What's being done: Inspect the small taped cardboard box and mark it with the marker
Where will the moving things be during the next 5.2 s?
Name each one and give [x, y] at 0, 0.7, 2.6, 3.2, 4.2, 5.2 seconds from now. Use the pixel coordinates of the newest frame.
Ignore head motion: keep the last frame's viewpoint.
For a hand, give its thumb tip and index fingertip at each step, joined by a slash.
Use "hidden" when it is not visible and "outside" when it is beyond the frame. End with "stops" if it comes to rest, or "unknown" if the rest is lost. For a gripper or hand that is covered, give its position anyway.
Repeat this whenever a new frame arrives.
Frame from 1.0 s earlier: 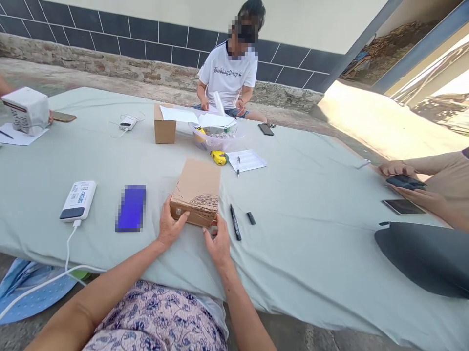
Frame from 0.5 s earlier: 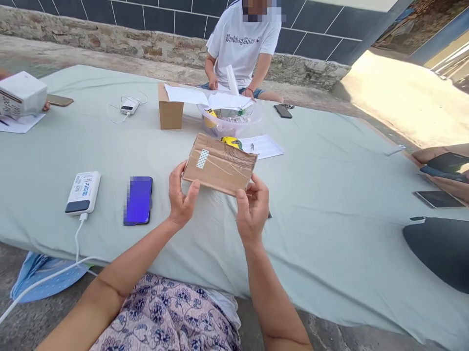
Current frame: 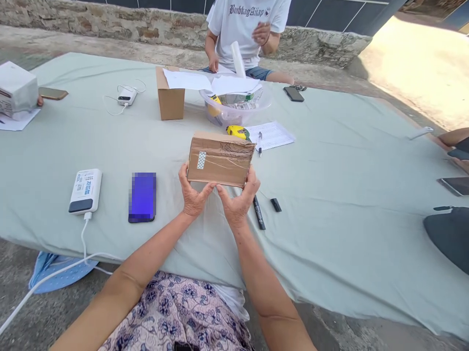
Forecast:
small taped cardboard box with scribbles: [221, 161] [216, 159] [228, 170] [233, 171] [239, 164] [246, 158]
left hand: [213, 184]/[186, 163] [203, 180]/[179, 160] [209, 197]/[185, 157] [216, 149]/[203, 128] [217, 122]/[212, 133] [224, 185]/[221, 124]
right hand: [216, 184]/[249, 164] [232, 185]/[240, 173] [274, 140]/[251, 149] [261, 151]/[252, 155] [271, 145]/[261, 151] [291, 136]/[265, 144]

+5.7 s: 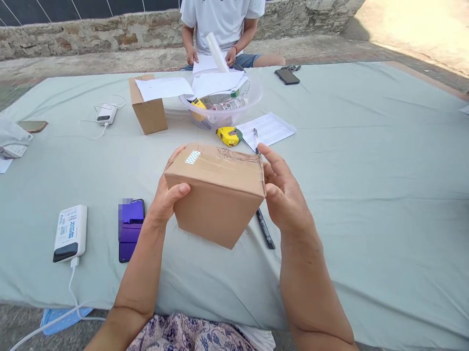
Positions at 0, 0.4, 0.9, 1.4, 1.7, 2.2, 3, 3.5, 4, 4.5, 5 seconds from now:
small taped cardboard box with scribbles: [217, 192] [219, 204] [190, 168] [192, 161] [193, 164] [204, 189] [220, 239] [217, 220] [190, 172] [187, 162] [216, 159]
left hand: [189, 183]/[186, 148] [159, 163]/[183, 153] [129, 167]/[154, 145] [135, 167]/[152, 145] [135, 168]/[156, 148] [152, 159]/[175, 157] [196, 173]/[214, 178] [169, 164]/[193, 159] [126, 160]/[149, 143] [131, 161]/[151, 147] [174, 162]/[180, 153]
right hand: [265, 181]/[254, 144] [257, 168]/[246, 169] [266, 167]/[242, 174] [237, 198]/[253, 146] [234, 212]/[248, 150] [248, 213]/[248, 160] [250, 199]/[248, 179] [246, 192]/[257, 151] [237, 193]/[247, 152] [243, 194]/[249, 151] [272, 174]/[274, 140]

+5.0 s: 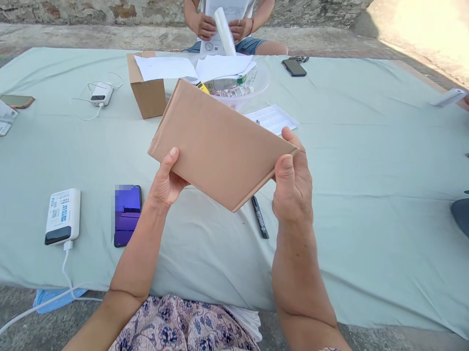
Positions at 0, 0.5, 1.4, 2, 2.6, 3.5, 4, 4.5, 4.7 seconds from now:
small taped cardboard box with scribbles: [220, 144] [213, 140] [221, 132] [222, 149] [226, 174] [217, 136] [216, 134] [209, 132] [215, 125]
left hand: [175, 145]/[181, 138] [169, 142]/[173, 134] [171, 149]/[197, 150] [174, 151]/[197, 151] [182, 152]/[199, 152] [169, 150]/[193, 150] [168, 150]/[192, 149] [174, 150]/[169, 142] [180, 152]/[168, 141]
right hand: [278, 162]/[281, 127] [255, 167]/[282, 123] [236, 181]/[271, 130] [227, 188]/[267, 133] [285, 161]/[275, 160] [222, 188]/[256, 133] [231, 187]/[267, 129] [231, 178]/[256, 131] [235, 171]/[266, 128]

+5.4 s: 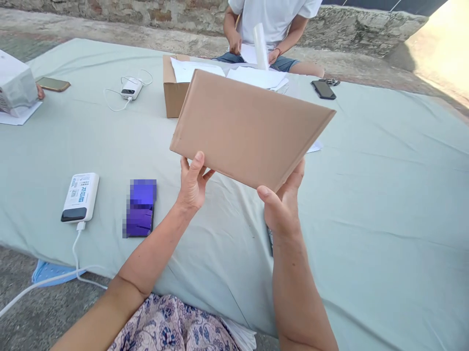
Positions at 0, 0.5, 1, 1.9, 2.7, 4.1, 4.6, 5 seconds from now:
small taped cardboard box with scribbles: [248, 130] [228, 122] [275, 145] [274, 158] [266, 168] [231, 165] [239, 162] [249, 173]
left hand: [204, 150]/[197, 141] [212, 162]/[173, 124] [255, 209]/[229, 144] [252, 216]/[237, 146] [241, 172]/[235, 156] [182, 139]/[187, 142] [186, 139]/[191, 145] [216, 156]/[200, 148]
right hand: [256, 187]/[294, 140] [275, 174]/[316, 155] [235, 203]/[364, 156] [331, 176]/[317, 165] [315, 182]/[308, 151] [284, 180]/[273, 167] [260, 195]/[302, 149] [286, 185]/[307, 155]

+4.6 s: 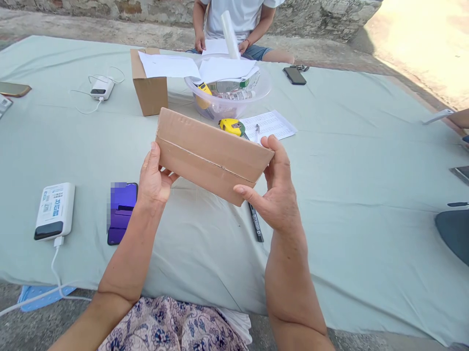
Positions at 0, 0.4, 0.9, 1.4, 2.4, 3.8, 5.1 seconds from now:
small taped cardboard box with scribbles: [211, 156] [223, 166] [211, 156] [226, 145] [229, 152] [215, 166] [223, 163]
left hand: [156, 138]/[165, 143] [189, 152]/[174, 146] [176, 146]/[168, 142] [185, 150]/[172, 133] [208, 167]/[182, 144] [166, 154]/[184, 129] [197, 173]/[194, 130]
right hand: [234, 186]/[267, 136] [257, 173]/[274, 141] [245, 188]/[279, 131] [276, 170]/[274, 137] [253, 169]/[275, 148] [260, 184]/[250, 179] [238, 191]/[261, 141]

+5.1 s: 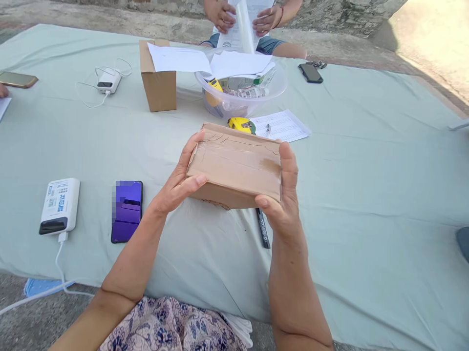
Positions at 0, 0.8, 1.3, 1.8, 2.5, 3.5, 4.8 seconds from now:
small taped cardboard box with scribbles: [236, 167] [240, 167] [242, 164] [242, 166] [242, 167] [226, 174] [204, 198]
left hand: [208, 177]/[206, 130] [217, 183]/[205, 130] [216, 181]/[203, 130] unknown
right hand: [251, 198]/[279, 144] [261, 199]/[284, 145] [262, 196]/[294, 143] [263, 195]/[293, 142] [264, 194]/[288, 144] [222, 207]/[240, 178] [244, 226]/[261, 203]

